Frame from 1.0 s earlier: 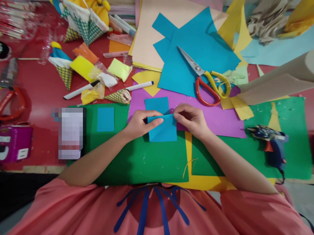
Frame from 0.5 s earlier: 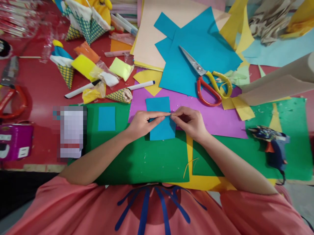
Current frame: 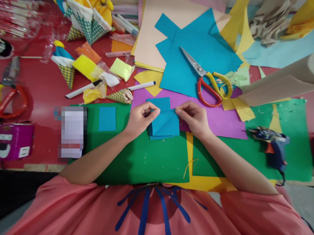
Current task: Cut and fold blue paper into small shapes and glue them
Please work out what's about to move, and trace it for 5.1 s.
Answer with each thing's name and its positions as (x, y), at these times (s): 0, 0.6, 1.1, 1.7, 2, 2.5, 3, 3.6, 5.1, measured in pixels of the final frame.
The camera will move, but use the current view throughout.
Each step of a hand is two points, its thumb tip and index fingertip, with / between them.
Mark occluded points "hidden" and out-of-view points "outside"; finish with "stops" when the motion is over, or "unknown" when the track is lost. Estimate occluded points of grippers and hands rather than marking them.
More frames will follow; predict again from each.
blue paper square: (165, 123) (163, 109) (162, 108) (162, 116) (163, 120) (163, 119) (162, 119) (162, 119) (167, 116)
left hand: (160, 110)/(158, 114) (153, 100)/(152, 100) (155, 106)/(156, 96) (167, 119)/(165, 106) (167, 119)/(162, 100) (166, 118)/(160, 100) (166, 119)/(160, 100) (166, 119)/(161, 100) (165, 114)/(159, 119)
right hand: (175, 110)/(177, 111) (174, 120)/(167, 113) (174, 117)/(174, 117) (170, 119)/(173, 112) (171, 116)/(176, 119) (168, 121)/(172, 119) (168, 121)/(170, 122) (168, 121)/(170, 121) (174, 116)/(179, 120)

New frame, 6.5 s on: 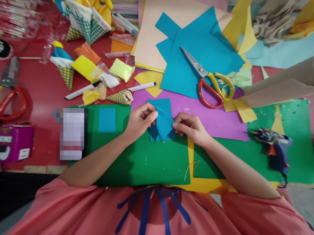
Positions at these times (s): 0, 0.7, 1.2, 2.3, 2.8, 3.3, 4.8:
blue paper square: (164, 122) (165, 121) (164, 123) (168, 114) (168, 113) (170, 112) (174, 107)
left hand: (159, 112)/(155, 116) (159, 109)/(155, 115) (156, 109)/(153, 111) (163, 112)/(156, 118) (167, 115)/(157, 123) stops

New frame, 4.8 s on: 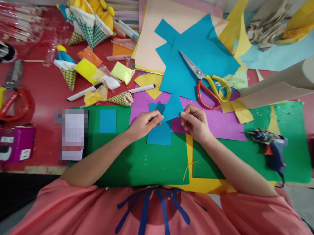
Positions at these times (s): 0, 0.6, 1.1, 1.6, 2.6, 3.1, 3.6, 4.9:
blue paper square: (173, 108) (173, 108) (166, 119) (168, 114) (167, 116) (168, 121) (167, 120) (168, 112)
left hand: (165, 116)/(156, 125) (165, 117)/(158, 125) (161, 117)/(155, 124) (163, 118)/(161, 106) (162, 116)/(161, 109) (160, 117)/(165, 115) (159, 117)/(164, 113) (160, 119)/(164, 113)
right hand: (180, 112)/(185, 119) (181, 112)/(186, 118) (174, 121)/(179, 126) (174, 116)/(179, 120) (173, 118)/(173, 115) (177, 118)/(171, 114) (176, 117)/(172, 116) (182, 111)/(178, 109)

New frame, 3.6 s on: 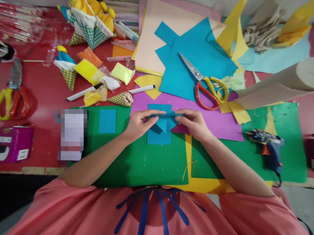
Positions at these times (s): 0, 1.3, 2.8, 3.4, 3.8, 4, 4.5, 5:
blue paper square: (166, 121) (167, 112) (166, 122) (166, 120) (165, 120) (166, 120) (166, 118) (166, 118)
right hand: (175, 118)/(171, 116) (181, 111)/(177, 110) (171, 120)/(172, 116) (172, 119)/(171, 116) (172, 118)/(171, 115) (172, 118)/(171, 115) (173, 116)/(174, 113) (174, 116)/(175, 112)

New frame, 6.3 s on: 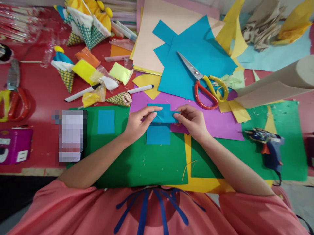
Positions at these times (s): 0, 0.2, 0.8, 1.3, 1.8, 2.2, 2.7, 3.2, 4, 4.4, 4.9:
blue paper square: (165, 117) (165, 117) (164, 124) (165, 128) (163, 124) (165, 123) (165, 122) (163, 124) (162, 125) (162, 125) (166, 120)
left hand: (157, 114)/(161, 109) (158, 113)/(161, 109) (159, 118)/(160, 106) (162, 121)/(158, 108) (164, 122)/(158, 103) (162, 121)/(158, 103) (161, 119)/(157, 105) (160, 117)/(156, 105) (158, 114)/(155, 104) (157, 114)/(154, 106) (163, 118)/(157, 123)
right hand: (173, 115)/(176, 113) (173, 115)/(175, 113) (169, 122)/(171, 124) (168, 127)/(174, 131) (165, 126)/(171, 130) (168, 122)/(172, 127) (168, 121)/(173, 126) (167, 123)/(171, 128) (166, 125)/(170, 130) (166, 126)/(170, 130) (169, 120)/(174, 125)

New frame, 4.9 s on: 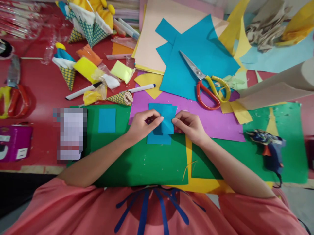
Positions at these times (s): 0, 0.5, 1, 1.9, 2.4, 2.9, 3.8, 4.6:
blue paper square: (168, 120) (170, 117) stops
left hand: (164, 117)/(159, 122) (166, 119)/(159, 124) (167, 120)/(158, 125) (165, 121)/(159, 126) (164, 121)/(163, 118) (162, 121)/(168, 111) (163, 124)/(169, 104) (165, 128)/(170, 103)
right hand: (171, 120)/(175, 125) (172, 118)/(178, 123) (172, 118)/(178, 123) (176, 113)/(178, 120) stops

